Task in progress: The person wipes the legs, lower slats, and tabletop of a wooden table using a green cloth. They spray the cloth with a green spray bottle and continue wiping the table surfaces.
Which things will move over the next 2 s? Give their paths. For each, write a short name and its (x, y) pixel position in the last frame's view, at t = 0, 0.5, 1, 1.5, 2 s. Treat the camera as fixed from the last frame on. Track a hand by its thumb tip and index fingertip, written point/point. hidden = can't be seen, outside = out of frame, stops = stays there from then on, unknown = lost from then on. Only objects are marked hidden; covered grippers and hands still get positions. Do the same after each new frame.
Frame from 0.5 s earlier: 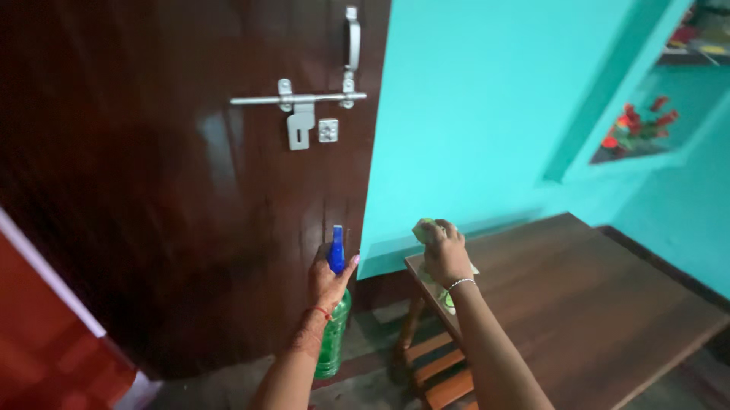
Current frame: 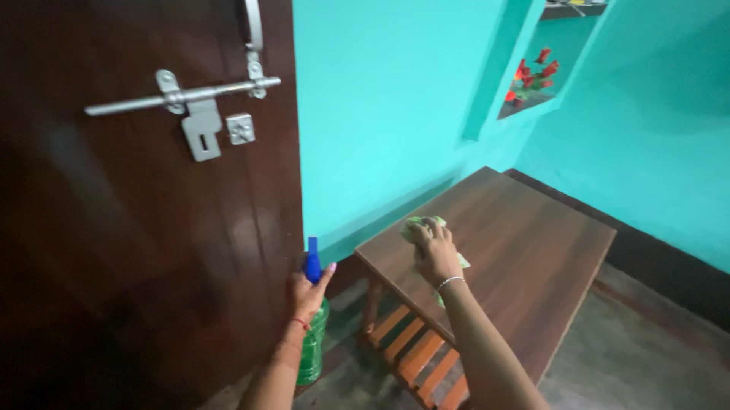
green spray bottle with blue nozzle: (313, 319) (343, 305) (354, 300) (381, 306) (392, 297)
green cloth: (429, 240) (440, 258) (449, 286) (466, 281) (479, 278)
left hand: (333, 267)/(322, 272) (365, 269)/(352, 259) (378, 275)/(366, 284) (398, 282)/(394, 286) (410, 269)/(405, 266)
right hand: (418, 248)/(411, 226) (430, 263)/(424, 245) (438, 292)/(436, 273) (452, 286)/(455, 269) (465, 284)/(464, 266)

